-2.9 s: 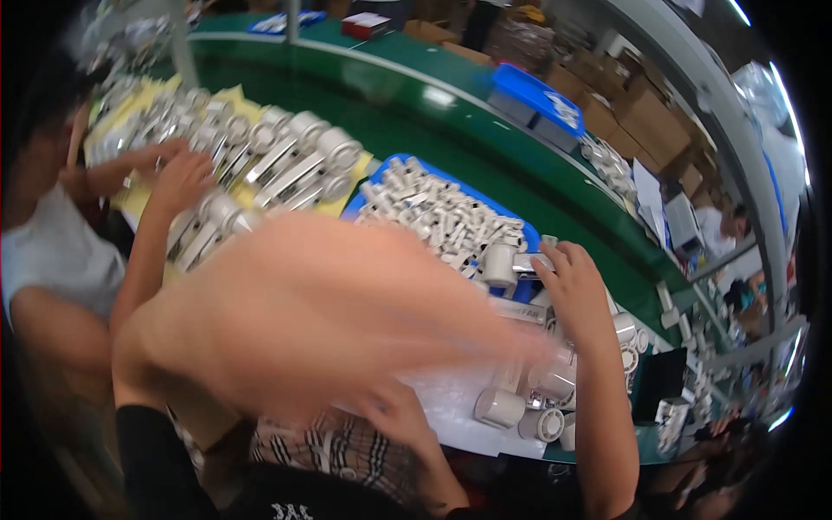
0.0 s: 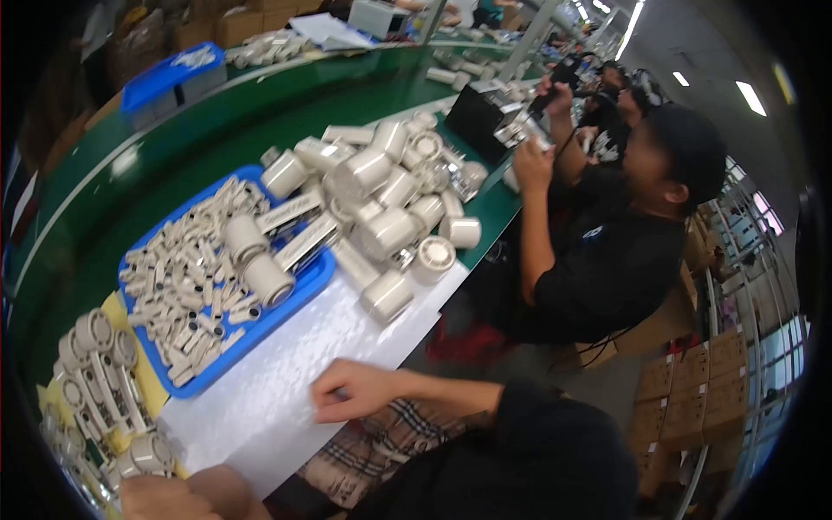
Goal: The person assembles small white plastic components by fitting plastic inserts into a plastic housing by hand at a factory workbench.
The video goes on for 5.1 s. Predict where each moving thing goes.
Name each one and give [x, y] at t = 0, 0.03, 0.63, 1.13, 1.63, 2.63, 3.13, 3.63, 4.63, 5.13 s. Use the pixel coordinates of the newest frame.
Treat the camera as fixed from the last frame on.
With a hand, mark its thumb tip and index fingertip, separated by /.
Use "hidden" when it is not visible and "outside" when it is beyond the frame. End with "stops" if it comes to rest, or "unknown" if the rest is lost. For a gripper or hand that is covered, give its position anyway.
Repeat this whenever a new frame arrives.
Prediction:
white handheld fan housing: [291, 256] [291, 256] [291, 256] [291, 256] [312, 279] [313, 414] [320, 388] [323, 384] [331, 431] [323, 408]
left hand: outside outside outside/[197, 512] [355, 437]/[303, 422] [395, 443]/[366, 396] [319, 442]/[295, 417] [336, 421]/[310, 385] [335, 411]/[316, 385] [330, 432]/[321, 417] [329, 428]/[307, 405]
right hand: [351, 431]/[350, 429] [364, 420]/[368, 417] [541, 315]/[549, 300] [385, 317]/[372, 298] [345, 281]/[331, 261] [269, 340]/[256, 328] [270, 315]/[263, 312] [278, 316]/[271, 309] [333, 413]/[328, 403] [336, 404]/[321, 397]

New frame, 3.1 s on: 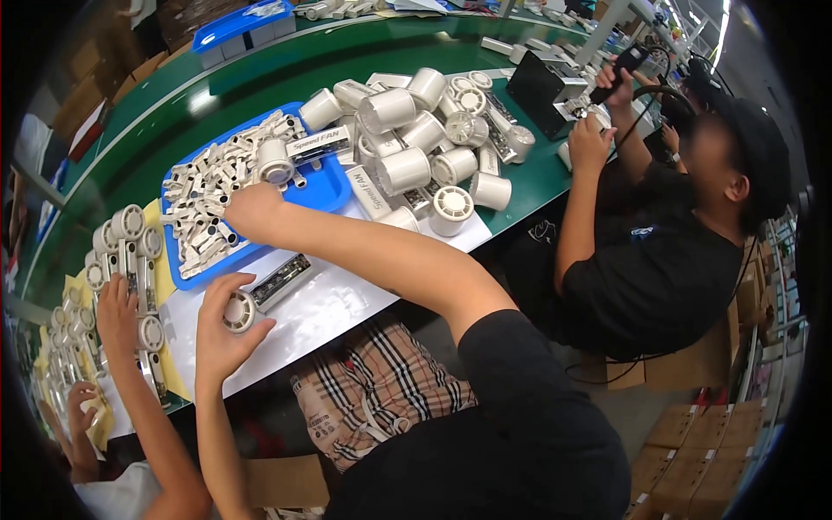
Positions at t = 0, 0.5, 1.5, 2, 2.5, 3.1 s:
white handheld fan housing: [266, 292] [275, 292] [246, 329] [262, 313] [261, 306] [286, 332]
small white insert with black circle: hidden hidden [239, 310] [257, 307] [257, 307] [292, 338]
left hand: [268, 327]/[250, 283] [274, 319]/[260, 288] [236, 324]/[231, 305] [264, 334]/[247, 304] [258, 324]/[247, 307] [284, 347]/[271, 333]
right hand: [248, 222]/[245, 220] [255, 224]/[253, 219] [244, 306]/[245, 296] [269, 309]/[257, 298] [269, 308]/[260, 301] [299, 340]/[272, 315]

